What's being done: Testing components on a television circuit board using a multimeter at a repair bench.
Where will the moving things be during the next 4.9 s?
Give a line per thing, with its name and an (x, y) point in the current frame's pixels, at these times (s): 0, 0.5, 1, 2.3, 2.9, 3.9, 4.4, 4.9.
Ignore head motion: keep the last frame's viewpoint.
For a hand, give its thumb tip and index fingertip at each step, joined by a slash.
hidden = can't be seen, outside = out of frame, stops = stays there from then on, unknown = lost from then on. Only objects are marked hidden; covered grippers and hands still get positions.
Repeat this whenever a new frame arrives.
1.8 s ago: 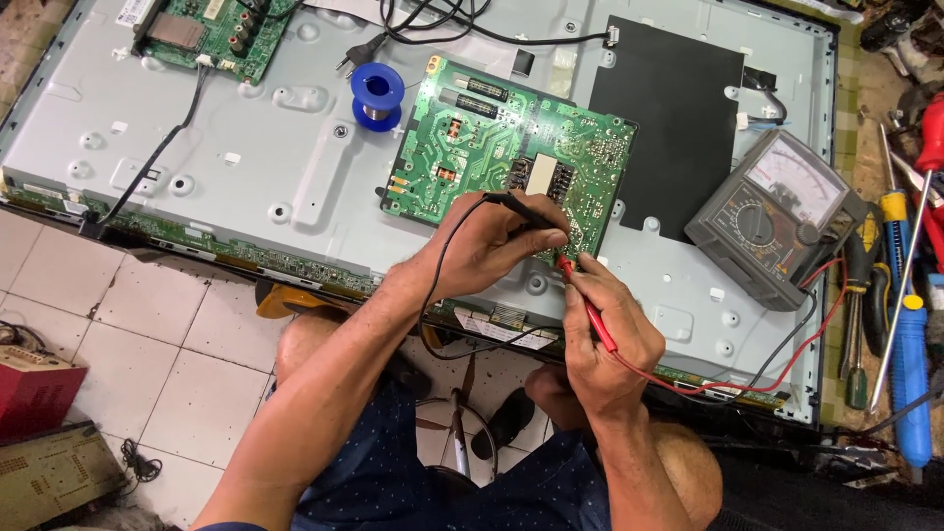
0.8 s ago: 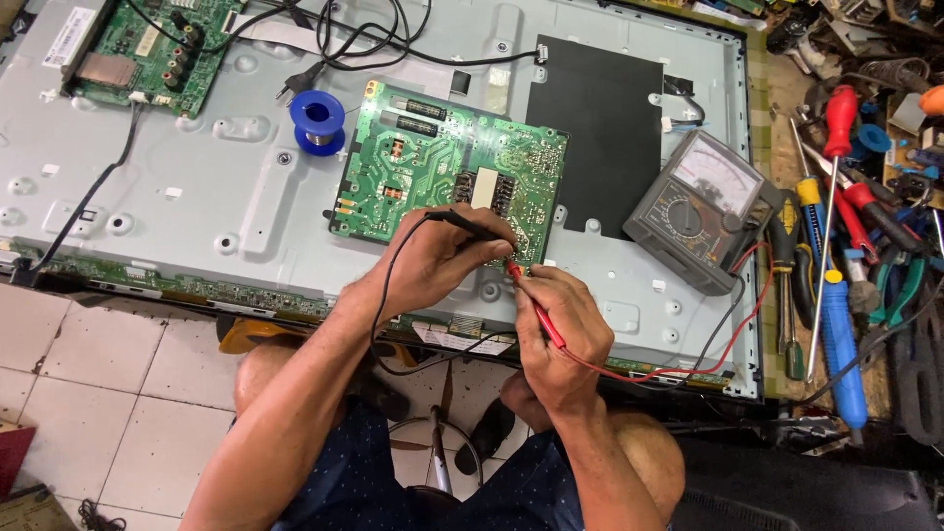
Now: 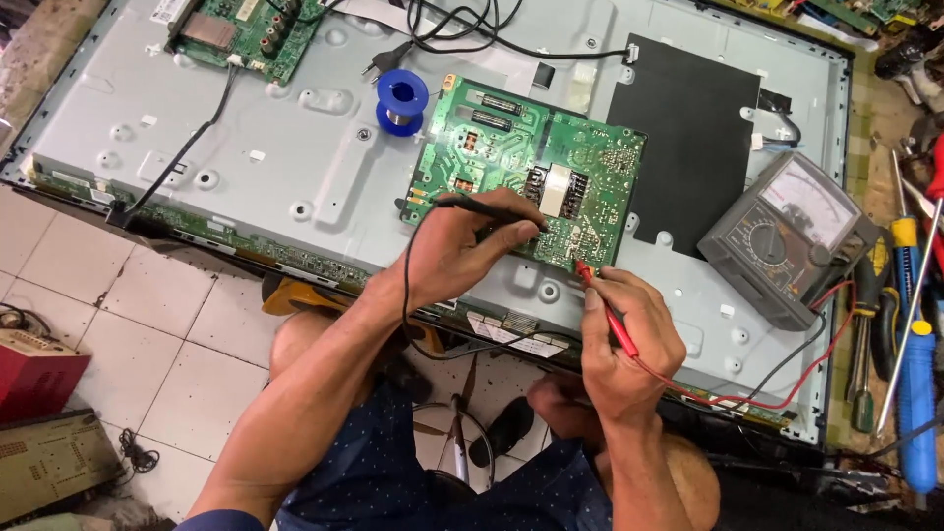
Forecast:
black multimeter probe: (500, 214) (506, 222) (511, 223) (521, 221) (520, 220) (522, 221) (521, 224) (525, 230)
red multimeter probe: (609, 313) (655, 261) (625, 277) stops
left hand: (534, 225)/(546, 222) (534, 228)/(551, 221) (536, 226)/(550, 214) (542, 224)/(559, 214) (543, 225)/(559, 216) (547, 226)/(565, 216) stops
right hand: (594, 287)/(592, 286) (618, 242)/(618, 231) (597, 252)/(597, 244) stops

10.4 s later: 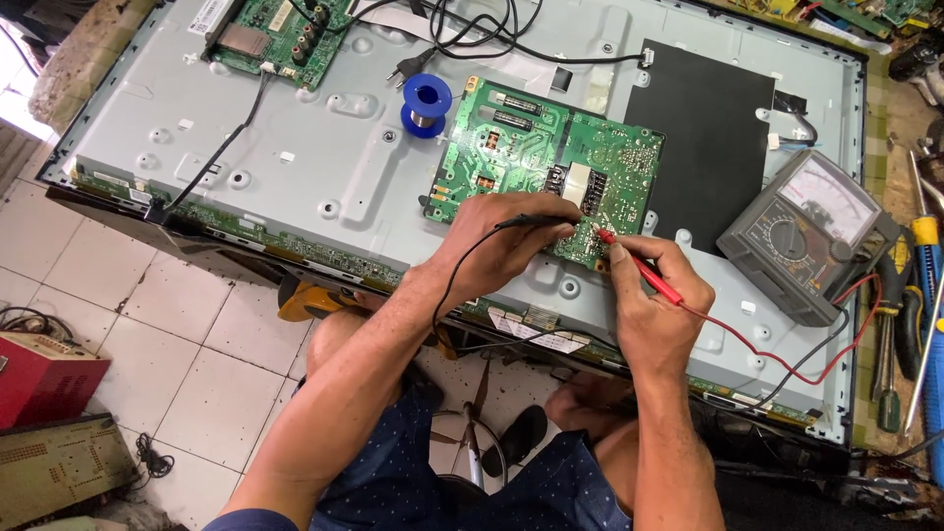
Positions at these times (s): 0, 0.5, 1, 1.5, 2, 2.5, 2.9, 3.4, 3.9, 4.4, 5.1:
right hand: (616, 248)/(616, 239) (618, 246)/(615, 240) (618, 249)/(615, 240) (619, 248)/(616, 240) (617, 247)/(615, 238) (616, 247)/(615, 239) (616, 247)/(617, 239) (615, 246)/(614, 239) (621, 250)/(620, 250) (619, 251)/(618, 252) (618, 261)/(617, 263)

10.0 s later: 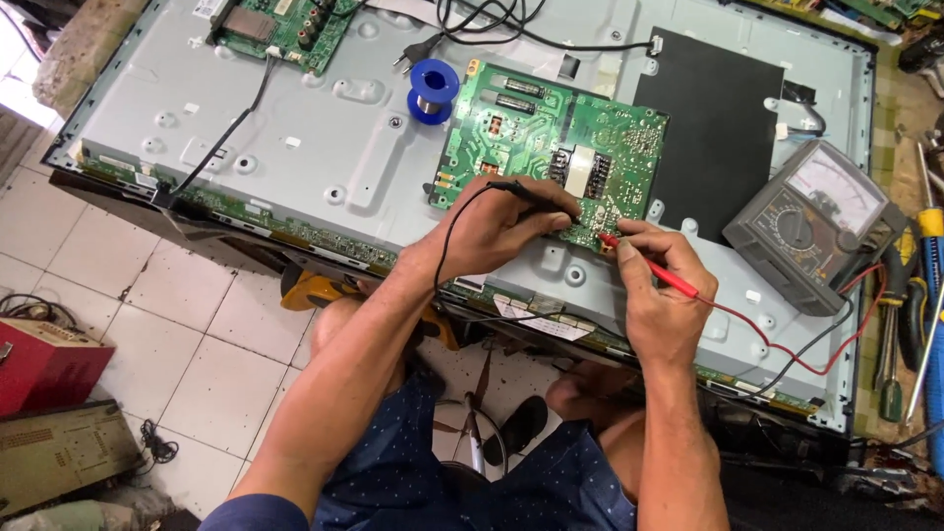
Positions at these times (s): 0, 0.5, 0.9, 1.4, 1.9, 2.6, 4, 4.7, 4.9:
black multimeter probe: (541, 202) (541, 202) (542, 193) (545, 197) (547, 198) (550, 201) (548, 192) (553, 192) (546, 182)
left hand: (571, 214)/(581, 212) (570, 216)/(582, 215) (573, 206)/(587, 205) (579, 209)/(589, 208) (578, 211)/(587, 207) (577, 218)/(588, 210) (578, 201)/(590, 199) (583, 203)/(596, 198) (578, 186)/(597, 181)

